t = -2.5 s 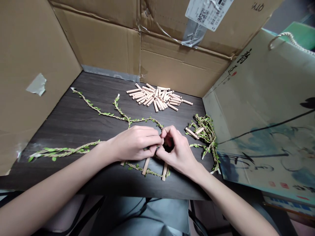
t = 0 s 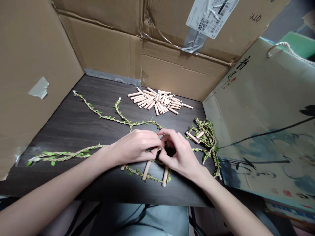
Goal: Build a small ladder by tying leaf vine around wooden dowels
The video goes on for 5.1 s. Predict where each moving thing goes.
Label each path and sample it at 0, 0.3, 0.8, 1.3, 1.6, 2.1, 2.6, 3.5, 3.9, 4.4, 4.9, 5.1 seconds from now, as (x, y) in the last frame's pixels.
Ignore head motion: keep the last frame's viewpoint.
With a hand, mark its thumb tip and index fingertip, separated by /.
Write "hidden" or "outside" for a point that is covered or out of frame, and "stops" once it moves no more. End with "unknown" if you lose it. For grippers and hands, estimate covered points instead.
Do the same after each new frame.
leaf vine tied to a single wooden dowel: (161, 132) (162, 139) (162, 138) (160, 139) (162, 140) (163, 142) (161, 143) (163, 141) (162, 141) (162, 141) (167, 137) (156, 135)
left hand: (155, 147)/(156, 153) (152, 146)/(155, 150) (152, 144)/(156, 149) (154, 144)/(155, 149) (149, 144)/(151, 149) (147, 144)/(151, 148) (147, 146)/(150, 150) (146, 146)/(148, 149) (146, 146)/(148, 148) (145, 146)/(147, 148) (171, 167)/(173, 146) (169, 143)/(170, 146)
right hand: (164, 150)/(158, 137) (165, 146)/(167, 132) (163, 146)/(158, 147) (156, 148)/(159, 150) (165, 144)/(168, 150) (169, 141)/(171, 148) (163, 147)/(161, 150) (176, 136)/(176, 140) (179, 132)/(172, 123) (171, 136)/(170, 139) (178, 127)/(179, 125) (165, 116)/(165, 112)

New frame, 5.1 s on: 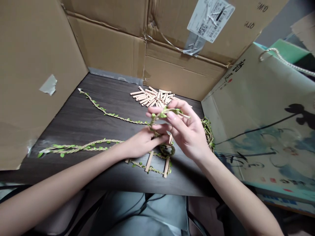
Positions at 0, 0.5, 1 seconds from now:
leaf vine tied to a single wooden dowel: (159, 128) (152, 135) (155, 139)
left hand: (170, 137)/(170, 140) (136, 101)/(124, 114) (145, 118)/(140, 109)
right hand: (168, 111)/(167, 107) (166, 146)/(166, 144) (169, 149)/(168, 144)

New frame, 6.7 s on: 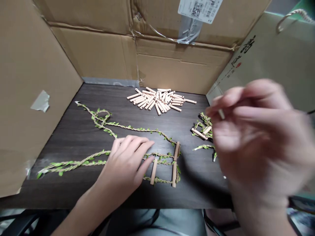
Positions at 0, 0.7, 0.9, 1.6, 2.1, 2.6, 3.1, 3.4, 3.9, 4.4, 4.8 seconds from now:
leaf vine tied to a single wooden dowel: (157, 133) (162, 135) (166, 138) (158, 138) (159, 137) (159, 138) (161, 134) (160, 134) (161, 134) (160, 141) (163, 142)
left hand: (151, 156)/(154, 147) (156, 152)/(158, 152) (155, 151)/(155, 154) (153, 151)/(152, 153) (155, 149)/(155, 152) (159, 144)/(158, 148) (159, 139)/(160, 143) (159, 135)/(158, 137) (160, 137)/(163, 143) (156, 144)/(160, 147) (157, 144)/(161, 146)

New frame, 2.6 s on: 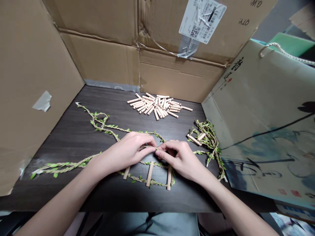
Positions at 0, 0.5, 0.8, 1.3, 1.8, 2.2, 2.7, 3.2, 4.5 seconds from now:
leaf vine tied to a single wooden dowel: (157, 142) (159, 139) (158, 139) (159, 139) (157, 146) (160, 147) (161, 147) (160, 142) (160, 135)
left hand: (158, 148)/(156, 152) (157, 144)/(158, 147) (157, 140)/(156, 141) (159, 141)/(161, 147) (154, 148)/(158, 151) (155, 148)/(158, 150) (158, 151)/(158, 151) (159, 150)/(157, 153) (164, 143)/(160, 152)
right hand: (155, 152)/(157, 158) (156, 148)/(157, 154) (159, 146)/(157, 149) (160, 143)/(158, 145) (159, 155)/(160, 152) (164, 152)/(169, 147) (166, 154)/(171, 149) (156, 156)/(161, 159) (162, 145)/(159, 145)

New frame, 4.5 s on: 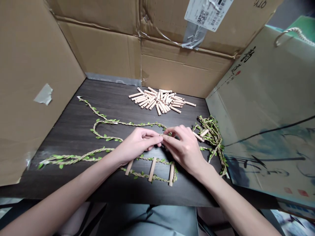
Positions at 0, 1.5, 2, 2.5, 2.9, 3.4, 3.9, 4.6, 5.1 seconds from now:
leaf vine tied to a single wooden dowel: (161, 130) (161, 137) (162, 136) (161, 138) (161, 137) (160, 138) (157, 142) (150, 138) (157, 137)
left hand: (165, 138)/(162, 147) (162, 143)/(161, 151) (164, 140)/(160, 145) (163, 141)/(160, 147) (164, 141)/(160, 146) (162, 142)/(158, 148) (154, 139)/(154, 139) (113, 124)/(111, 123) (154, 139)/(146, 148)
right hand: (164, 140)/(160, 140) (160, 144)/(161, 145) (160, 144)/(162, 147) (160, 145)/(160, 146) (159, 145)/(160, 147) (158, 145)/(160, 147) (160, 145)/(161, 148) (158, 145)/(160, 149) (159, 141)/(161, 143)

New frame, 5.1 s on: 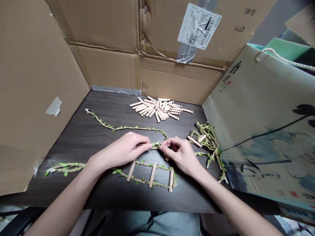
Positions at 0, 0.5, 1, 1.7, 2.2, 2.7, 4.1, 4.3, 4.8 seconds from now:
left hand: (154, 145)/(147, 154) (159, 146)/(155, 151) (158, 147)/(151, 156) (159, 144)/(157, 152) (156, 147)/(158, 143) (160, 146)/(161, 140) (146, 136)/(152, 132) (153, 142)/(159, 142) (139, 132)/(144, 127)

